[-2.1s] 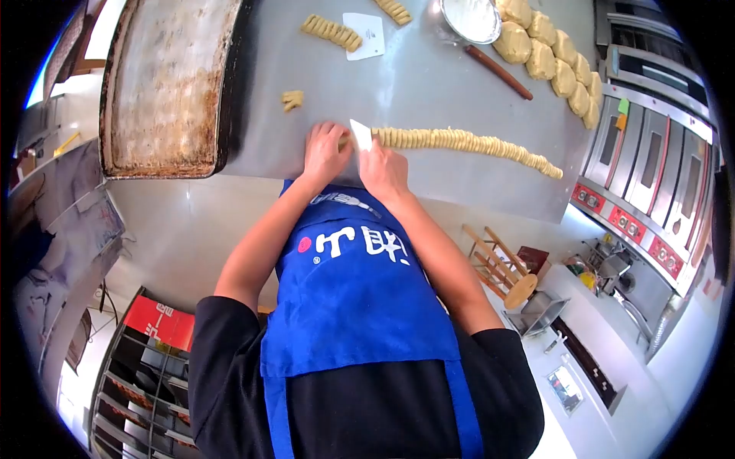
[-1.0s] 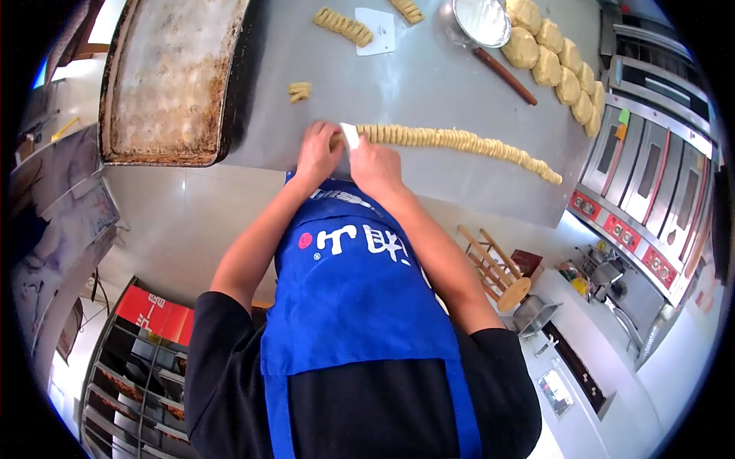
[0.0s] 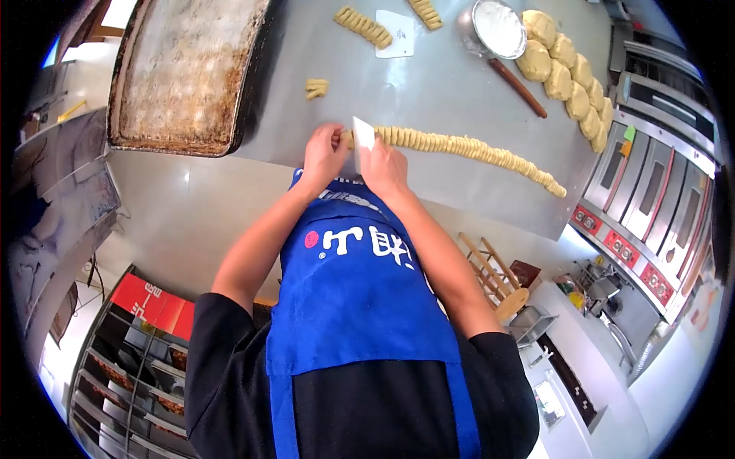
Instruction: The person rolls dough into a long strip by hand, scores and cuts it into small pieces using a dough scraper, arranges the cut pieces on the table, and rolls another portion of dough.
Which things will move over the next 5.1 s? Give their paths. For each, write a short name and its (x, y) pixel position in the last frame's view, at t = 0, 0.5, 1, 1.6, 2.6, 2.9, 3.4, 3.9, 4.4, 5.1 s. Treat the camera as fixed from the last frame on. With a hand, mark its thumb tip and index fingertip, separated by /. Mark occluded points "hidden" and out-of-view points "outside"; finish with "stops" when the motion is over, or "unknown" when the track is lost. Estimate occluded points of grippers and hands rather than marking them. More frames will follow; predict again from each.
white plastic dough scraper: (363, 134) (349, 135) (453, 161) (485, 223) (537, 238) (537, 232) (547, 204) (552, 194) (585, 176) (554, 178)
sliced dough segment: hidden hidden hidden hidden hidden hidden hidden hidden (561, 186) (364, 71)
left hand: (345, 140)/(343, 132) (344, 140)/(343, 135) (344, 153)/(341, 127) (348, 157)/(358, 129) (509, 184)/(509, 175) (544, 186)/(545, 180) (563, 197)/(570, 188) (563, 193)/(569, 190) (585, 168)/(584, 165) (357, 49)/(364, 39)
right hand: (364, 147)/(372, 147) (356, 149)/(358, 149) (456, 163)/(458, 160) (489, 227)/(487, 225) (539, 246)/(529, 248) (540, 238)/(534, 239) (547, 210)/(541, 211) (555, 195)/(550, 196) (588, 172)/(585, 178) (567, 177)/(562, 180)

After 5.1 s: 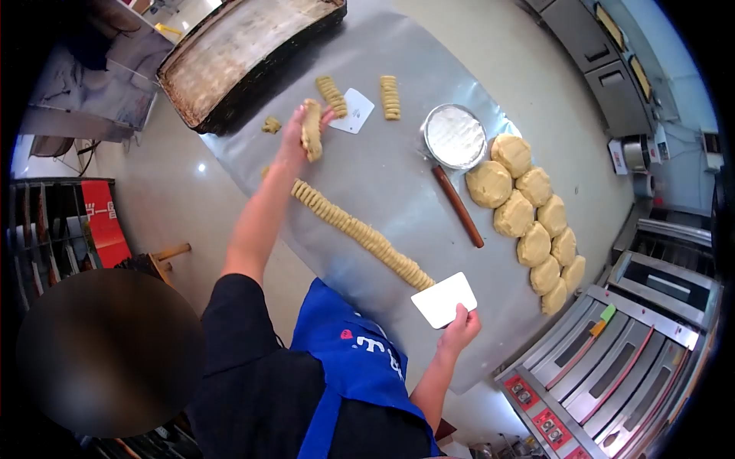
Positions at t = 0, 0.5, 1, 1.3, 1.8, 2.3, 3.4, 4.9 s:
white plastic dough scraper: (444, 299) (440, 310) (445, 339) (419, 347) (446, 312) (494, 298) (437, 299) (453, 329)
sliced dough segment: (311, 130) (306, 106) (306, 106) (306, 106) (306, 106) (306, 106) (290, 119) (288, 116)
sliced dough segment: hidden hidden hidden hidden (462, 309) (454, 311) (290, 119) (293, 121)
left hand: (303, 104)/(320, 103) (310, 124)/(291, 108) (346, 160)/(330, 139) (439, 293)/(452, 281) (461, 314)/(475, 312) (487, 298)/(493, 295) (267, 88)/(274, 89) (332, 247)/(335, 239)
right hand: (462, 303)/(455, 306) (456, 315)/(452, 312) (455, 350)/(450, 348) (420, 356)/(413, 357) (451, 312)/(444, 312) (490, 296)/(487, 302) (457, 302)/(451, 307) (463, 339)/(457, 333)

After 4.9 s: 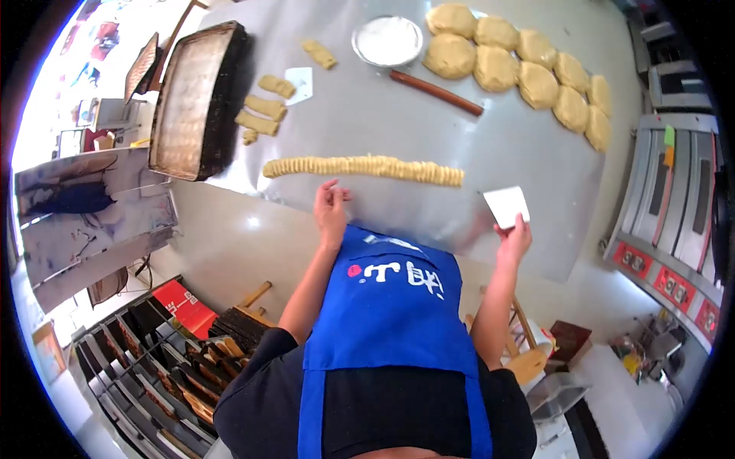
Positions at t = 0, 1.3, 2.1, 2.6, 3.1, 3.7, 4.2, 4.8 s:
white plastic dough scraper: (506, 207) (440, 179) (414, 139) (422, 188) (461, 180) (427, 216) (409, 188) (381, 173)
sliced dough segment: hidden (458, 169) (341, 90) (279, 51) stops
left hand: (337, 188)/(337, 181) (454, 175)/(472, 160) (311, 70)/(337, 67) (285, 42)/(267, 40) (329, 141)/(327, 140) (371, 153)/(374, 135) (376, 142)/(379, 135) (398, 167)/(412, 147)
right hand: (521, 212)/(514, 210) (443, 174)/(441, 177) (431, 141)/(434, 145) (436, 190)/(440, 190) (456, 186)/(464, 190) (436, 222)/(434, 224) (413, 188)/(419, 190) (384, 170)/(385, 169)

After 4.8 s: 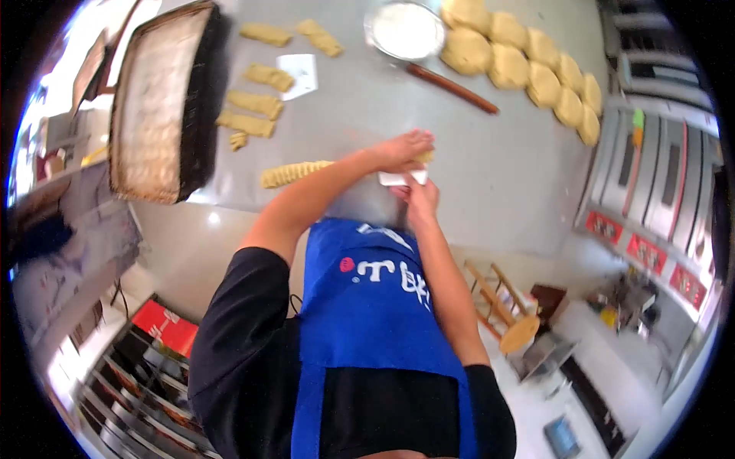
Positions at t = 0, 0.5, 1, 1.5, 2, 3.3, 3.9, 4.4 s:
white plastic dough scraper: (403, 176) (433, 139) (443, 165) (450, 182) (457, 201) (355, 173) (381, 133) (407, 164)
sliced dough segment: (420, 157) (400, 141) (249, 172) (229, 171) stops
sliced dough segment: hidden hidden hidden hidden hidden (355, 151) (353, 123) (327, 132)
small dough slice: hidden (400, 174) (392, 172) (392, 172) (399, 163) (282, 122) stops
left hand: (421, 169)/(434, 148) (395, 114)/(411, 112) (223, 160)/(231, 155) (285, 164)/(271, 155) (398, 168)/(401, 153) (359, 165)/(360, 137) (337, 100)/(356, 102) (304, 103)/(318, 106)
right hand: (407, 173)/(406, 171) (441, 138)/(438, 140) (457, 163)/(451, 162) (466, 181)/(461, 180) (473, 205)/(471, 201) (353, 173)/(353, 171) (380, 133)/(382, 140) (418, 166)/(416, 165)

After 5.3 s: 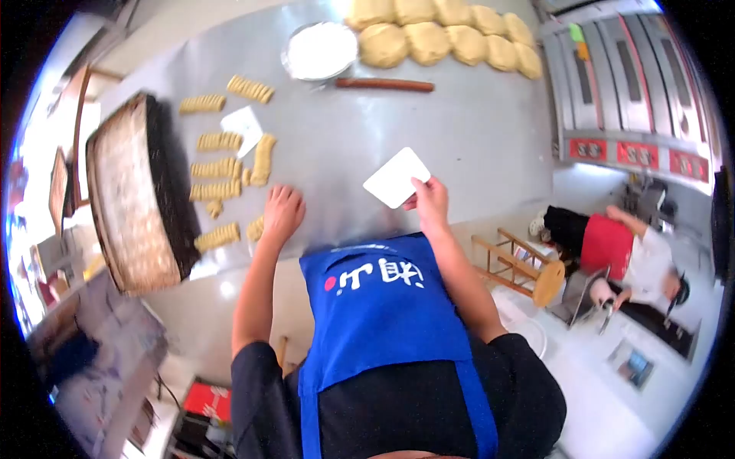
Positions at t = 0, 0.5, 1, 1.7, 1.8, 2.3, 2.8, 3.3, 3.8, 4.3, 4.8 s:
white plastic dough scraper: (396, 178) (433, 177) (439, 160) (439, 160) (439, 160) (439, 160) (439, 160) (439, 160) (394, 146) stops
large round dough portion: (527, 61) (527, 61) (527, 61) (524, 61) (525, 60) (529, 65) (528, 150) (487, 152) (492, 150) (529, 100) (539, 72)
left hand: (305, 203)/(299, 199) (378, 184)/(369, 170) (414, 195)/(386, 157) (414, 193)/(395, 140) (415, 193)/(396, 139) (415, 194)/(395, 138) (413, 193)/(397, 138) (410, 172)/(410, 140) (426, 181)/(406, 157) (422, 175)/(407, 151) (419, 174)/(405, 149)
right hand: (414, 177)/(409, 178) (460, 174)/(452, 171) (519, 140)/(518, 142) (525, 43)/(528, 52) (524, 45)/(529, 56) (530, 57)/(527, 54) (533, 145)/(532, 135) (487, 153)/(494, 134) (470, 165)/(483, 136) (516, 105)/(530, 92) (528, 80)/(533, 66)

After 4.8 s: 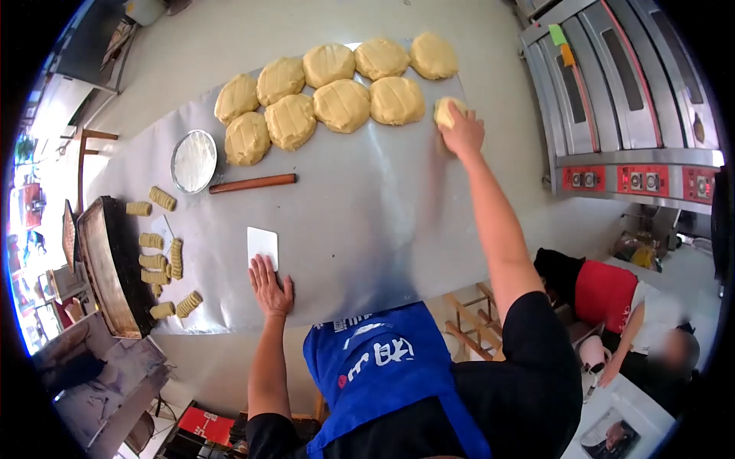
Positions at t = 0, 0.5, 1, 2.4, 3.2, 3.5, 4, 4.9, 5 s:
large round dough portion: (450, 114) (381, 234) (318, 302) (322, 275) (333, 297) (325, 281) (332, 279) (327, 284) (330, 278)
left hand: (285, 277)/(264, 255) (282, 282)/(257, 263) (317, 260)/(300, 231) (309, 255)/(310, 255) (314, 280)/(311, 287) (323, 266)/(319, 270) (313, 251)/(312, 249) (313, 259)/(316, 269) (309, 253)/(310, 259)
right hand: (442, 126)/(450, 104) (377, 227)/(392, 204) (312, 245)/(313, 218) (322, 260)/(323, 256) (334, 307)/(338, 299) (325, 266)/(331, 268) (316, 249)/(323, 248) (313, 255)/(325, 260) (309, 250)/(324, 252)

